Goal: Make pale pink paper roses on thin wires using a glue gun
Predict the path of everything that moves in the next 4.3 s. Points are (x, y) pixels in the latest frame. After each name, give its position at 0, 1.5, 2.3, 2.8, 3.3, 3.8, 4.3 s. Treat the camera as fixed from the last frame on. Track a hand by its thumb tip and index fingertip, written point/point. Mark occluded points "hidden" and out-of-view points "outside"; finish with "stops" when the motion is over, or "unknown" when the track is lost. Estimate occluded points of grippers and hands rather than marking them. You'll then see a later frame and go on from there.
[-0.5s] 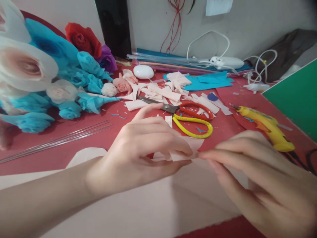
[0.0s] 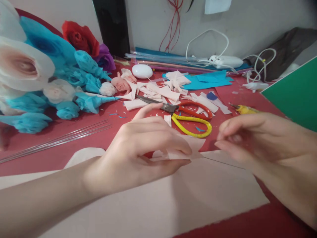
left hand: (188, 157)/(188, 159) (184, 154)/(186, 157) (183, 151)/(185, 155) (183, 152)/(186, 157) (186, 153)/(187, 156) (184, 151)/(185, 156) (189, 157)/(187, 156)
right hand: (217, 141)/(222, 137) (212, 127)/(214, 132) (229, 112)/(225, 114) (224, 119)/(225, 127) (216, 122)/(215, 121) (234, 121)/(235, 108) (203, 157)/(196, 144)

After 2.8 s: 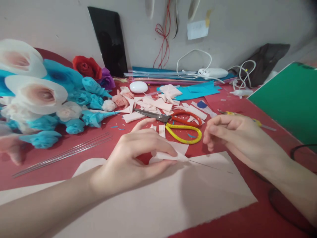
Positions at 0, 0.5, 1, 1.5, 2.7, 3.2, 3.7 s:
left hand: (173, 158)/(173, 161) (175, 159)/(174, 161) (173, 157)/(173, 161) (176, 161)/(174, 161) (192, 172)/(195, 163) (198, 181)/(200, 165) (204, 189)/(201, 169)
right hand: (204, 128)/(207, 134) (199, 131)/(201, 129) (211, 130)/(210, 119) (190, 161)/(183, 151) (194, 164)/(195, 179) (192, 173)/(189, 181) (192, 177)/(189, 182)

